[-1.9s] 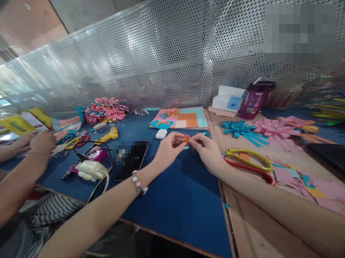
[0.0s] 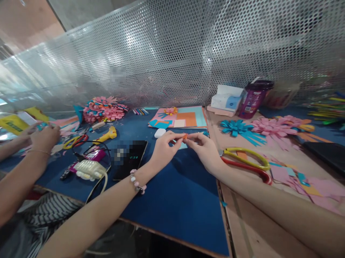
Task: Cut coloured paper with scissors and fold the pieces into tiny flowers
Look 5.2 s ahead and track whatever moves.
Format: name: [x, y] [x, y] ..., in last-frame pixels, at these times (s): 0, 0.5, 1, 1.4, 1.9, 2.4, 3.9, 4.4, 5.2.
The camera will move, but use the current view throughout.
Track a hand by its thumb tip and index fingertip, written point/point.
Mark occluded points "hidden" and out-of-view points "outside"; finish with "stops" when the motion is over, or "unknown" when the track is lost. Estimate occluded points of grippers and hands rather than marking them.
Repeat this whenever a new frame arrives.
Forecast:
left hand: [181, 140]/[187, 135] [181, 139]/[187, 135] [182, 140]/[187, 136] [181, 139]/[187, 136] [182, 138]/[187, 136] [182, 139]/[186, 137] [185, 142]/[184, 139] [186, 144]/[184, 142] [185, 141]/[185, 138]

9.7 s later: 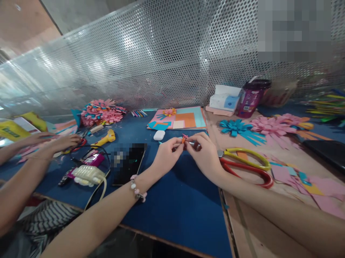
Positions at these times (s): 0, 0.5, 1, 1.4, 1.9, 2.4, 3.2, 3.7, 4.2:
left hand: [185, 146]/[188, 143] [185, 146]/[186, 144] [185, 145]/[188, 142] [181, 140]/[184, 141] [181, 135]/[192, 147] [184, 140]/[190, 143] [187, 144]/[190, 144] stops

